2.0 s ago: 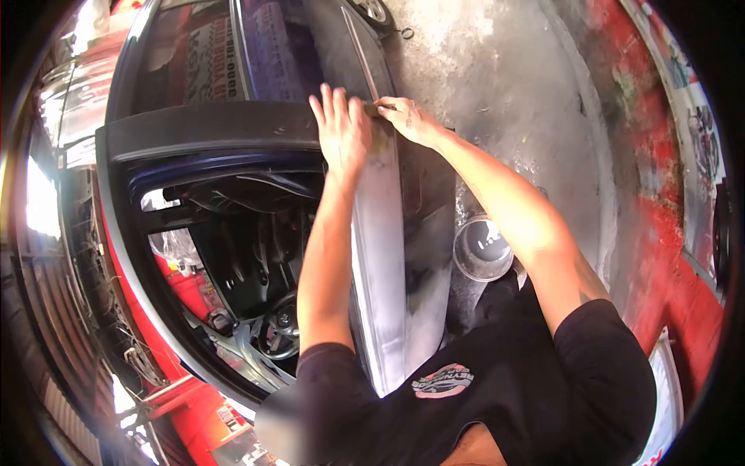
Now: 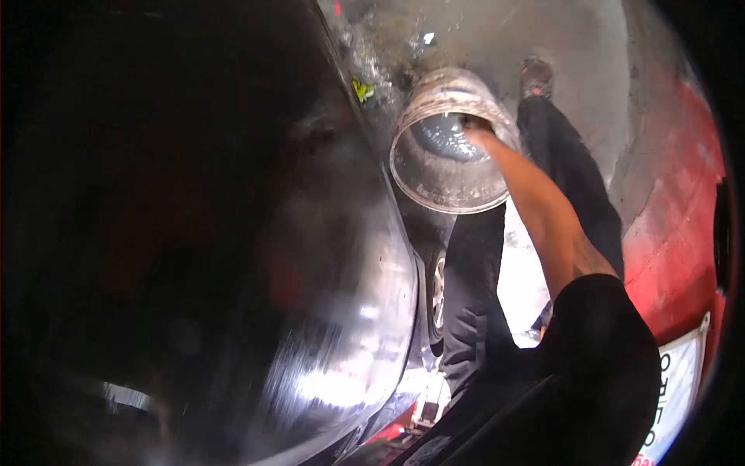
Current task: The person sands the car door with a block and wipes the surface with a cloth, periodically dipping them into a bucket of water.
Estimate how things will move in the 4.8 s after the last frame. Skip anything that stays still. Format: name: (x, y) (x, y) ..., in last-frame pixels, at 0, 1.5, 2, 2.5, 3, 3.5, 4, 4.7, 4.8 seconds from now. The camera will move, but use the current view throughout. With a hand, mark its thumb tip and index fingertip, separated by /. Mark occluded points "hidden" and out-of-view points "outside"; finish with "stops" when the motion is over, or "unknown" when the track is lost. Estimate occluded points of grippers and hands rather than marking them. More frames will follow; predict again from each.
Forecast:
car door with gray primer: (256, 256) (237, 350) (243, 360) (241, 364) (240, 361) (244, 367) (240, 362) (242, 367) (243, 369)

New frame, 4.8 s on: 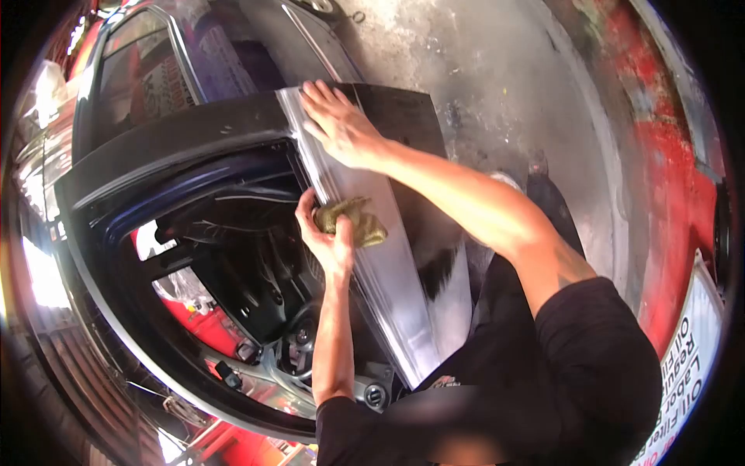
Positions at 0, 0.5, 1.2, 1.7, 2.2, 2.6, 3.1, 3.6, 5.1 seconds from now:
dark sanding block: (320, 97) (335, 109) (351, 90) (365, 116) (350, 98) (360, 110) (298, 99) (353, 101) (341, 92)
right hand: (314, 135)/(311, 105) (324, 141)/(322, 106) (338, 111)/(341, 84) (352, 140)/(354, 110) (340, 123)/(338, 93) (335, 131)/(336, 103) (287, 128)/(289, 94) (340, 121)/(341, 94) (325, 116)/(329, 88)

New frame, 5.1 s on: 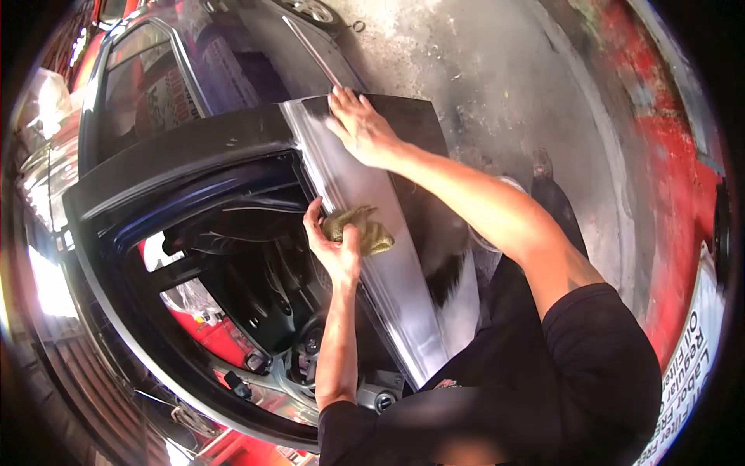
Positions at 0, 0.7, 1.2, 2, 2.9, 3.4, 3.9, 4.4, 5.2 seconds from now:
dark sanding block: (343, 103) (367, 124) (353, 98) (340, 133) (427, 127) (447, 248) (447, 284) (406, 224) (516, 233)
yellow-green cloth: (359, 230) (359, 229) (360, 229) (355, 234) (359, 238) (472, 290) (491, 288) (450, 137) (327, 220)
car door with gray primer: (389, 262) (387, 265) (387, 265) (397, 252) (403, 213) (401, 240) (401, 240) (401, 240) (413, 251)
left hand: (347, 230)/(319, 202) (346, 224)/(319, 197) (349, 226)/(321, 198) (346, 228)/(318, 198) (345, 232)/(334, 216) (440, 264)/(436, 252) (447, 286)/(446, 287) (415, 246)/(408, 259) (519, 242)/(516, 246)
right hand: (329, 127)/(332, 99) (356, 151)/(356, 120) (342, 118)/(343, 92) (330, 158)/(319, 128) (426, 100)/(420, 106) (447, 235)/(436, 234) (470, 291)/(463, 219) (443, 124)/(422, 132) (320, 180)/(316, 201)

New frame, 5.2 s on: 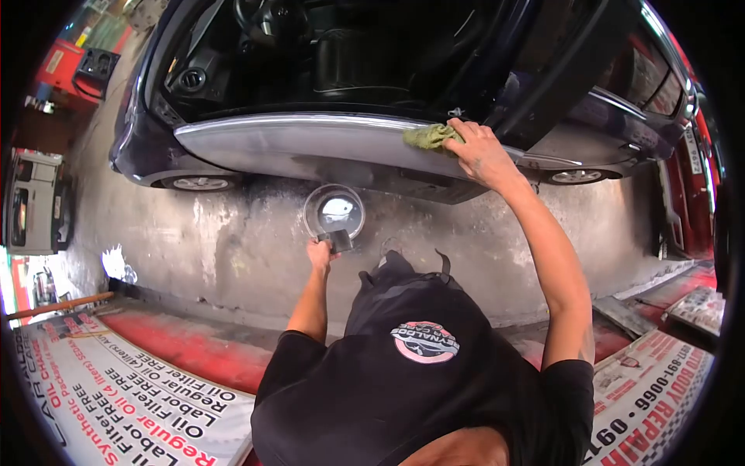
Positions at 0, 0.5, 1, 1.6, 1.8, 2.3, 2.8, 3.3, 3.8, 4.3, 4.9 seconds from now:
dark sanding block: (335, 241) (363, 227) (439, 243) (447, 304) (457, 307) (502, 192) (500, 180) (487, 189) (498, 198) (475, 194) (462, 197)
yellow-green cloth: (431, 137) (470, 169) (574, 152) (533, 128) (532, 130) (535, 142) (528, 125) (528, 137) (533, 146) stops
car door with gray primer: (343, 142) (325, 149) (357, 144) (371, 129) (371, 128) (375, 129) (378, 123) (383, 130) (385, 129) (390, 126) (393, 126)
left hand: (328, 243)/(324, 238) (366, 235)/(358, 228) (451, 255)/(429, 239) (450, 308)/(432, 302) (459, 308)/(442, 303) (519, 186)/(498, 183) (515, 174)/(494, 171) (499, 183)/(478, 180) (511, 191)/(489, 190) (489, 184)/(466, 182) (474, 184)/(452, 183)
right hand: (462, 154)/(450, 143) (491, 174)/(480, 167) (587, 152)/(582, 150) (550, 112)/(531, 124) (549, 109)/(532, 125) (550, 119)/(536, 133) (547, 98)/(530, 118) (548, 109)/(531, 130) (553, 117)/(536, 140) (554, 111)/(534, 136) (559, 119)/(537, 144)

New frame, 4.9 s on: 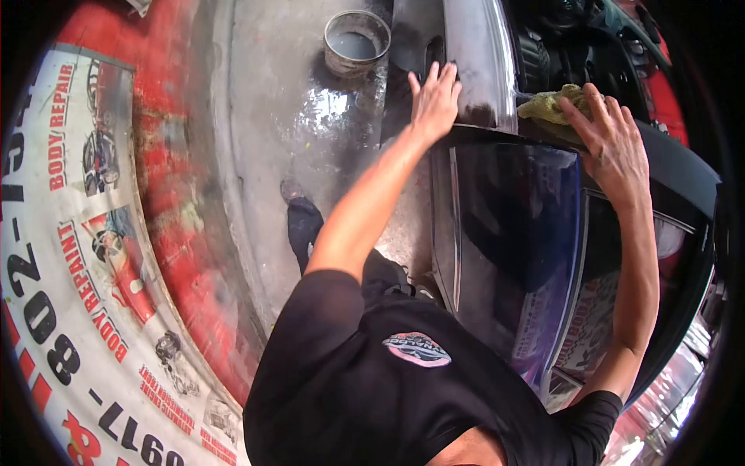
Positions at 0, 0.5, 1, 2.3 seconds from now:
dark sanding block: (438, 77) (442, 89) (455, 85) (442, 41)
car door with gray primer: (477, 56) (475, 54) (474, 46) (473, 40)
left hand: (460, 85)/(452, 65) (462, 102)/(455, 79) (471, 100)/(464, 78) (463, 56)/(456, 42)

